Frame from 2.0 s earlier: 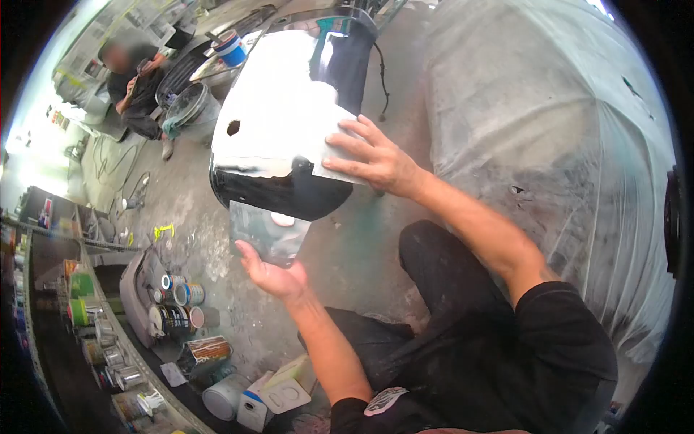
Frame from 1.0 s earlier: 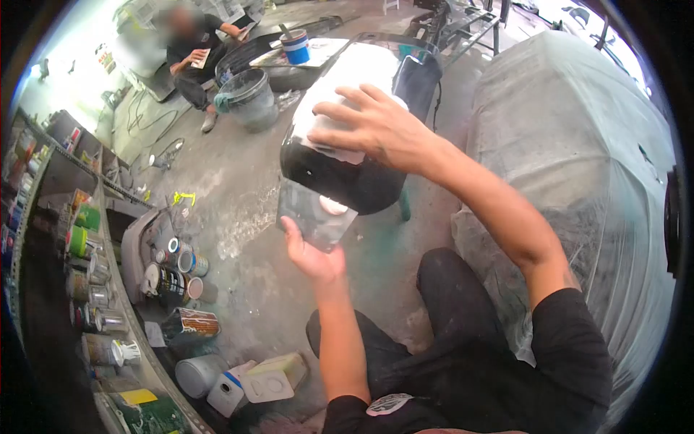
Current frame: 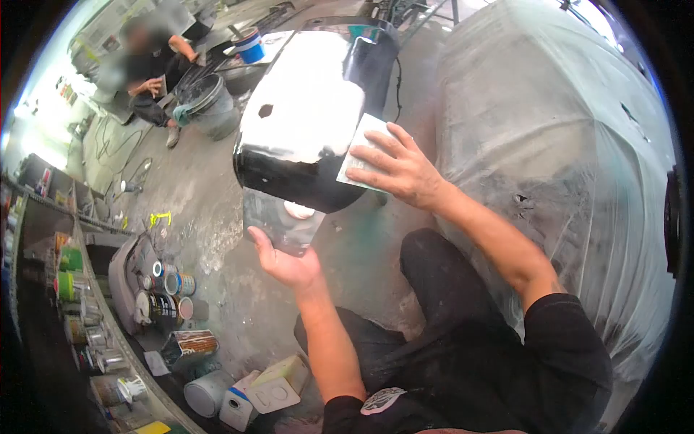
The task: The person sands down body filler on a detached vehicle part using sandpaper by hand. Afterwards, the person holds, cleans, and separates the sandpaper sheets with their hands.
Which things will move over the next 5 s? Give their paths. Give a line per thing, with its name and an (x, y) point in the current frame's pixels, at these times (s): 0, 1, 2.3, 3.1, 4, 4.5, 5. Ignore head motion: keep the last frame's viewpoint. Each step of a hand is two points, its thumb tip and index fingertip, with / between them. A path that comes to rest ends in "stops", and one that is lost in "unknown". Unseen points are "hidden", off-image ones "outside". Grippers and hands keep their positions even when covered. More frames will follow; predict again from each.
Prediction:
rectangular metal filler spreader: (281, 222) (311, 219) (300, 220) stops
rectangular metal filler spreader: (369, 153) (393, 170) (359, 104) (393, 124) (389, 120) (357, 107) (389, 138)
left hand: (247, 226)/(259, 198) (274, 223)/(285, 213) (262, 227)/(271, 205) stops
right hand: (379, 174)/(353, 168) (404, 189)/(386, 172) (369, 120)/(344, 110) (401, 139)/(384, 128) (400, 135)/(378, 122) (364, 125)/(341, 115) (396, 157)/(378, 146)

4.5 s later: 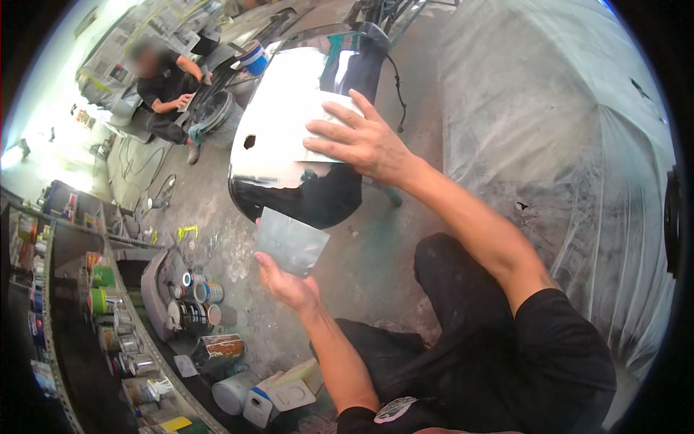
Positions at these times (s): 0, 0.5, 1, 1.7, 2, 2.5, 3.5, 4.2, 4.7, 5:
rectangular metal filler spreader: (329, 128) (370, 152) (261, 118) (278, 114) (305, 115) (347, 119) (246, 142) (274, 151) (321, 159) (347, 165)
right hand: (340, 144)/(312, 139) (380, 169)/(359, 162) (277, 114)/(250, 122) (302, 115)/(272, 120) (327, 118)/(293, 120) (361, 136)/(333, 128) (256, 142)/(231, 153) (292, 160)/(262, 164) (338, 172)/(304, 171) (359, 179)/(331, 178)

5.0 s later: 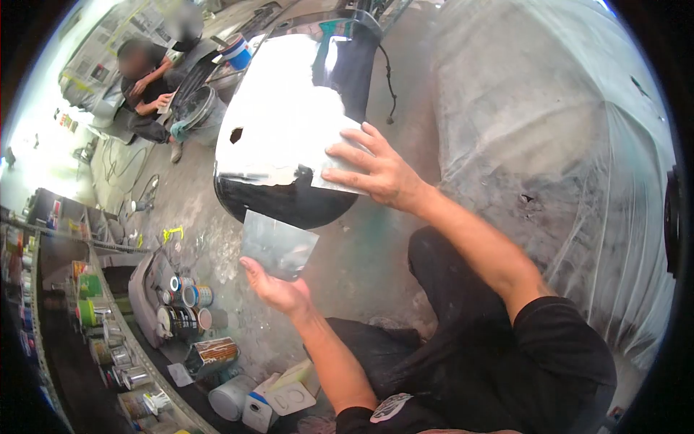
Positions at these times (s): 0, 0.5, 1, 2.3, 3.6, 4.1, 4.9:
rectangular metal filler spreader: (278, 245) (274, 243) (272, 243) (250, 284) (238, 252) (75, 232) (160, 67)
rectangular metal filler spreader: (345, 158) (316, 150) (233, 147) (323, 178) (234, 198) (117, 120) outside
left hand: (240, 258)/(251, 235) (238, 259)/(252, 235) (236, 259)/(252, 234) (217, 299)/(224, 264) (196, 269)/(225, 255) (48, 245)/(87, 240) (129, 71)/(167, 81)
right hand: (357, 174)/(328, 173) (327, 163)/(296, 163) (248, 158)/(225, 164) (340, 201)/(310, 192) (266, 234)/(213, 219) (120, 185)/(64, 190) outside

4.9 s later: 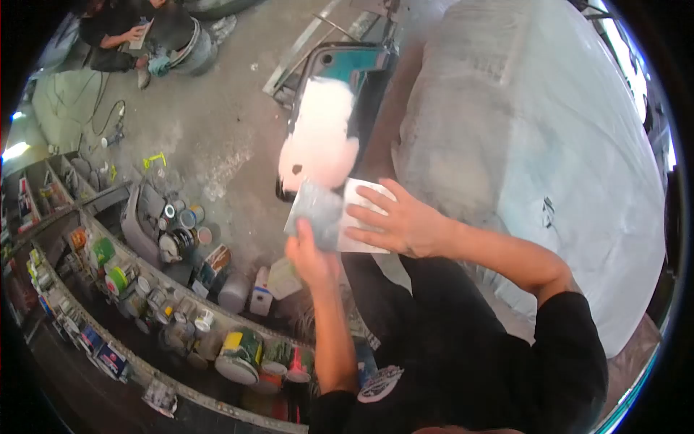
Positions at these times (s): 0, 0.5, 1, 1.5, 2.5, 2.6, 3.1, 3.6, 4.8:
rectangular metal filler spreader: (316, 215) (350, 260) (345, 260) (345, 259) (344, 260) (345, 259) (348, 256) stops
rectangular metal filler spreader: (368, 217) (312, 130) (319, 128) (312, 123) (308, 127) (309, 127) (353, 129) (316, 105) (355, 124)
left hand: (296, 217)/(304, 203) (338, 254)/(343, 251) (332, 254)/(338, 251) (333, 253)/(338, 251) (332, 254)/(338, 252) (332, 253)/(338, 251) (336, 250)/(342, 248) stops
right hand: (383, 233)/(352, 226) (334, 138)/(304, 125) (339, 138)/(310, 126) (332, 130)/(307, 118) (323, 135)/(304, 123) (327, 135)/(305, 123) (369, 139)/(347, 126) (332, 113)/(310, 101) (369, 136)/(347, 122)

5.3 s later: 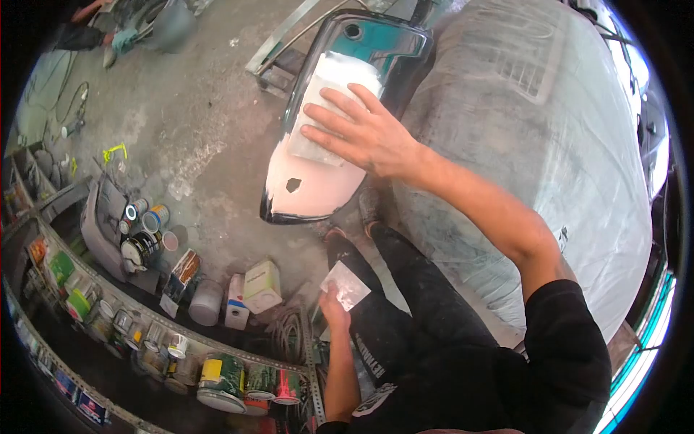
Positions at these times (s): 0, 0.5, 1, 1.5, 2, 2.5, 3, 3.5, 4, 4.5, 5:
rectangular metal filler spreader: (345, 286) (344, 285) (351, 284) (353, 281) (351, 267) (308, 391) (103, 398) (35, 317) hidden (112, 124) (114, 38)
rectangular metal filler spreader: (322, 126) (328, 130) (369, 132) (405, 144) (403, 288) (439, 300) outside hidden (138, 141) (285, 175) (156, 159)
left hand: (331, 280)/(335, 275) (331, 279)/(335, 274) (337, 277)/(343, 275) (339, 276)/(343, 272) (336, 273)/(348, 251) (263, 406)/(268, 368) (80, 392)/(95, 381) unknown
right hand: (346, 140)/(309, 125) (353, 141)/(316, 127) (386, 146)/(360, 132) (418, 158)/(395, 143) (432, 303)/(386, 316) (470, 295)/(448, 288) outside unknown

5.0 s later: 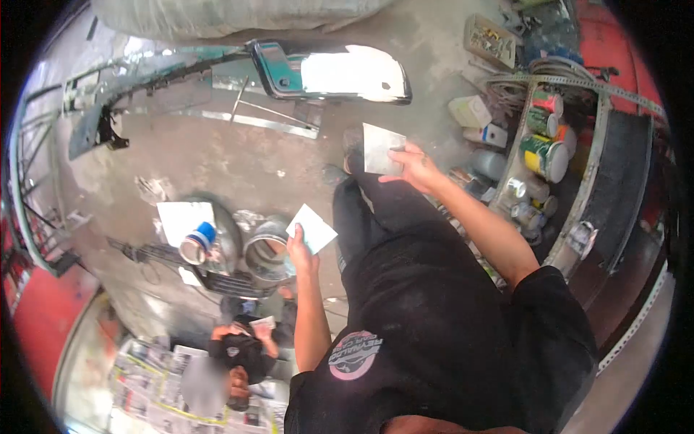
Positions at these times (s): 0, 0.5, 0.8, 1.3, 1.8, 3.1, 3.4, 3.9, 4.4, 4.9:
rectangular metal filler spreader: (312, 229) (295, 161) (259, 93) (249, 68) (251, 70) hidden (248, 70) stops
rectangular metal filler spreader: (384, 150) (414, 88) (367, 109) (344, 107) (341, 103) (346, 104) (366, 113) (383, 107) (384, 106) (388, 117)
left hand: (296, 221)/(299, 217) (284, 143)/(288, 142) (253, 74)/(262, 75) (245, 52)/(255, 54) (247, 54)/(258, 54) unknown
right hand: (391, 147)/(382, 138) (447, 87)/(417, 72) (351, 128)/(361, 105) (323, 124)/(334, 106) (320, 118)/(329, 103) (326, 120)/(335, 102) (346, 128)/(356, 110) (364, 121)/(375, 104) (366, 120)/(376, 104) (372, 132)/(380, 114)

